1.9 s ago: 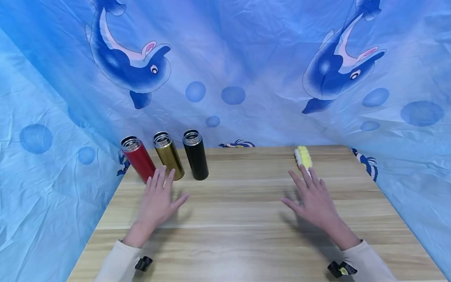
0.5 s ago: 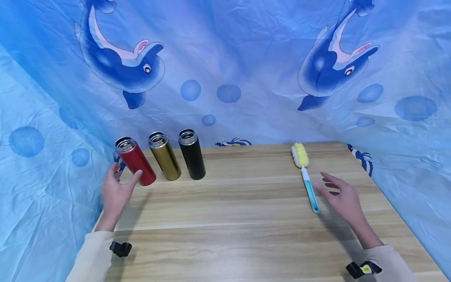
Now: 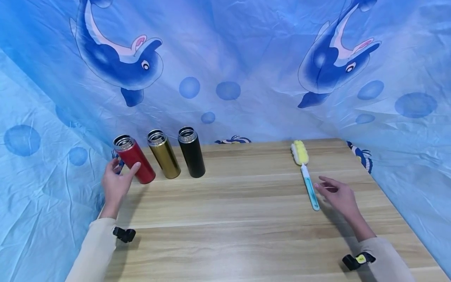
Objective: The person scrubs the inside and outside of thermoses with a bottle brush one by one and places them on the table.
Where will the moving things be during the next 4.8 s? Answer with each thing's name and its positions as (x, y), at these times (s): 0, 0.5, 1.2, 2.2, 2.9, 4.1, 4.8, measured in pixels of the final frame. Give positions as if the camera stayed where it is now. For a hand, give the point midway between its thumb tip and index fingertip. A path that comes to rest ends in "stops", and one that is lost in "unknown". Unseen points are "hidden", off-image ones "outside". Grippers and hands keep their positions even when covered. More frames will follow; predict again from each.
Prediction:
red thermos: (135, 159) (135, 159) (135, 159) (135, 159) (136, 158) (130, 167) (133, 175)
yellow sponge bottle brush with teal handle: (306, 174) (306, 174) (306, 173) (304, 173) (305, 171) (315, 164) (319, 163)
left hand: (119, 161) (124, 158) (127, 158) (127, 158) (127, 158) (121, 166) (123, 175)
right hand: (317, 181) (312, 183) (309, 185) (307, 187) (316, 184) (335, 169) (345, 159)

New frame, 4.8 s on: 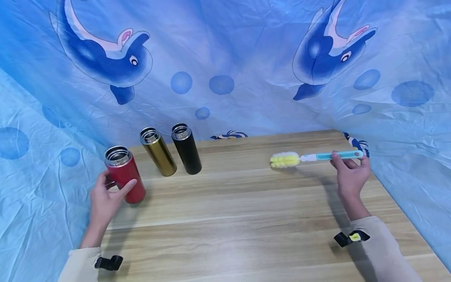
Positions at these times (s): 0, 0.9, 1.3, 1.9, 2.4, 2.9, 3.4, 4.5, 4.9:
red thermos: (125, 175) (145, 176) (158, 175) (180, 177) (189, 179) (198, 179) (201, 180) (205, 183) (207, 184)
yellow sponge bottle brush with teal handle: (315, 157) (315, 156) (312, 150) (304, 151) (298, 146) (294, 137) (293, 131) (272, 128) (270, 129)
left hand: (116, 176) (138, 176) (151, 175) (175, 176) (185, 178) (194, 180) (197, 179) (203, 182) (205, 182)
right hand: (341, 152) (336, 144) (335, 137) (324, 134) (318, 127) (318, 118) (321, 108) (301, 101) (296, 103)

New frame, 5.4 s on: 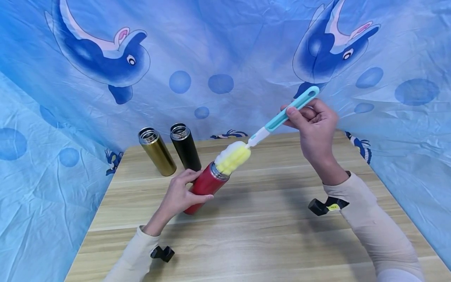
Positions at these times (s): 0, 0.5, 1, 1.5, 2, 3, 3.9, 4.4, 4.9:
yellow sponge bottle brush with teal handle: (265, 132) (261, 135) (256, 139) (251, 144) (248, 148) (239, 158) (233, 162) (232, 166) (227, 168)
right hand: (288, 106) (281, 109) (276, 114) (270, 120) (266, 125) (255, 138) (249, 144) (248, 147) (241, 152)

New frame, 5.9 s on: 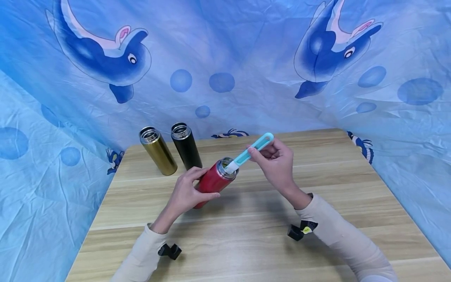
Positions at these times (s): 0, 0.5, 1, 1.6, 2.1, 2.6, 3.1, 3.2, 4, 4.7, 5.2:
yellow sponge bottle brush with teal handle: (233, 166) (234, 164) (234, 164) (230, 168) (227, 170) (229, 169) (234, 166) (236, 165) (242, 161) stops
right hand: (249, 149) (251, 147) (250, 147) (245, 151) (241, 155) (242, 153) (250, 148) (251, 147) (259, 143) (261, 142) (263, 142)

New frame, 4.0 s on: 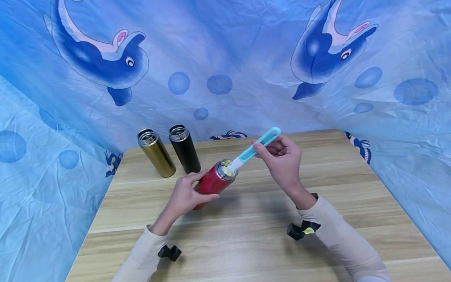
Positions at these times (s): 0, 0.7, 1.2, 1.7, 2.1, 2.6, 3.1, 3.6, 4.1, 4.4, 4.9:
yellow sponge bottle brush with teal handle: (238, 161) (240, 160) (241, 160) (243, 159) (245, 157) (250, 155) (253, 153) (257, 151) (259, 150) stops
left hand: (210, 184) (210, 184) (207, 185) (207, 186) (206, 186) (205, 187) (204, 186) (202, 186) stops
right hand: (255, 143) (257, 142) (259, 142) (263, 140) (266, 138) (271, 136) (276, 133) (281, 132) (284, 131) unknown

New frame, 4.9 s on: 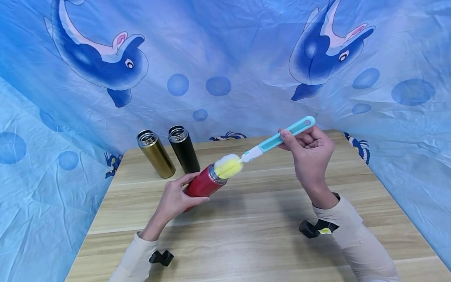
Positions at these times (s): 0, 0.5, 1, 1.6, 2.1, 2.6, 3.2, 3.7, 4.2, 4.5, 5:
yellow sponge bottle brush with teal handle: (259, 150) (261, 149) (264, 147) (262, 146) (282, 132) (283, 140) (267, 151) (261, 149) (261, 144) (262, 142) (267, 138)
right hand: (284, 131) (287, 130) (288, 128) (287, 126) (313, 113) (316, 117) (295, 128) (291, 127) (291, 126) (292, 126) (296, 125)

